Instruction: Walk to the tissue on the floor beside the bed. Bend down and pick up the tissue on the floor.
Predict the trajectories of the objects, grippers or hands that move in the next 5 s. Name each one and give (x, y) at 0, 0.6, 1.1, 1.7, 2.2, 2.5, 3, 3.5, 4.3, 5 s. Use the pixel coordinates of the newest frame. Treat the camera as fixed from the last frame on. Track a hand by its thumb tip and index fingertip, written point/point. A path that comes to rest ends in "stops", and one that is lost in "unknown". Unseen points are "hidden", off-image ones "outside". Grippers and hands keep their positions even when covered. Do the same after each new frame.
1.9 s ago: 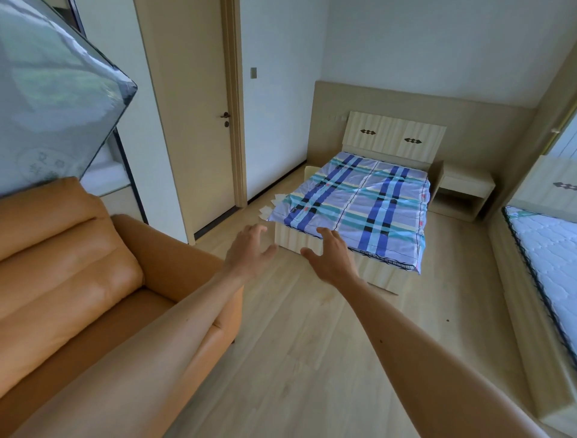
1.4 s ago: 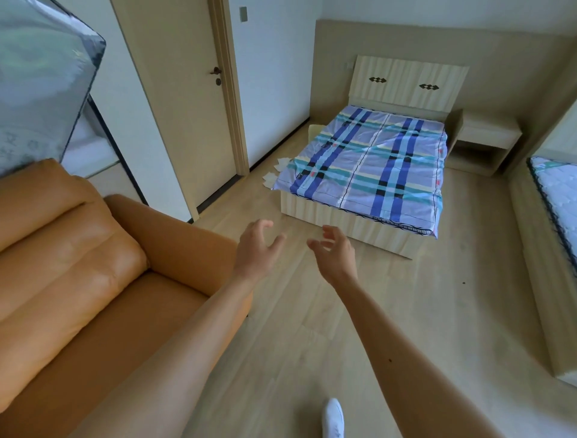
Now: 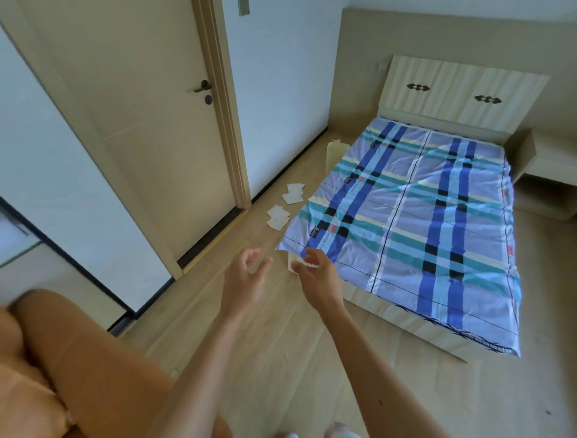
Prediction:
white tissue sheets: (278, 217) (278, 217) (278, 217) (278, 217) (278, 217) (278, 217) (280, 216) (281, 214) (286, 187) (284, 212)
left hand: (270, 256)/(262, 250) (253, 166)/(249, 166) (248, 140)/(246, 143) (273, 140)/(271, 143) (280, 165)/(279, 167) (279, 194)/(279, 196) (277, 218)/(281, 218) (279, 211)/(279, 210) (289, 186)/(287, 189) (278, 214)/(284, 212)
right hand: (295, 262)/(305, 251) (267, 169)/(274, 168) (260, 148)/(267, 151) (278, 147)/(283, 152) (281, 173)/(285, 177) (276, 201)/(278, 203) (271, 221)/(275, 223) (273, 220)/(276, 221) (288, 187)/(290, 186) (290, 197)/(291, 196)

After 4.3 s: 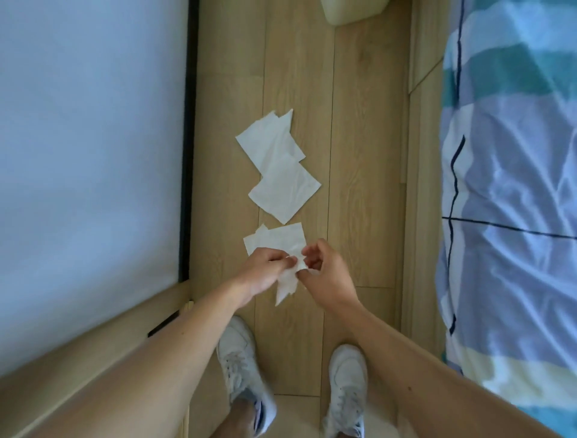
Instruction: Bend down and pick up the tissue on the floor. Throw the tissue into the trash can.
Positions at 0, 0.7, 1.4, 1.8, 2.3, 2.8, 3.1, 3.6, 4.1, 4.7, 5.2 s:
white tissue sheets: (280, 250) (285, 251) (283, 189) (296, 146) outside outside outside outside outside outside outside
white tissue sheets: (279, 166) (279, 166) (293, 163) hidden hidden hidden hidden hidden hidden hidden hidden
left hand: (296, 255)/(298, 269) (280, 279)/(287, 250) (271, 170)/(273, 170) (298, 132)/(292, 128) outside outside outside outside outside outside outside
right hand: (301, 270)/(301, 257) (280, 202)/(280, 195) (289, 184)/(288, 171) (298, 137)/(298, 139) outside outside outside outside outside outside outside

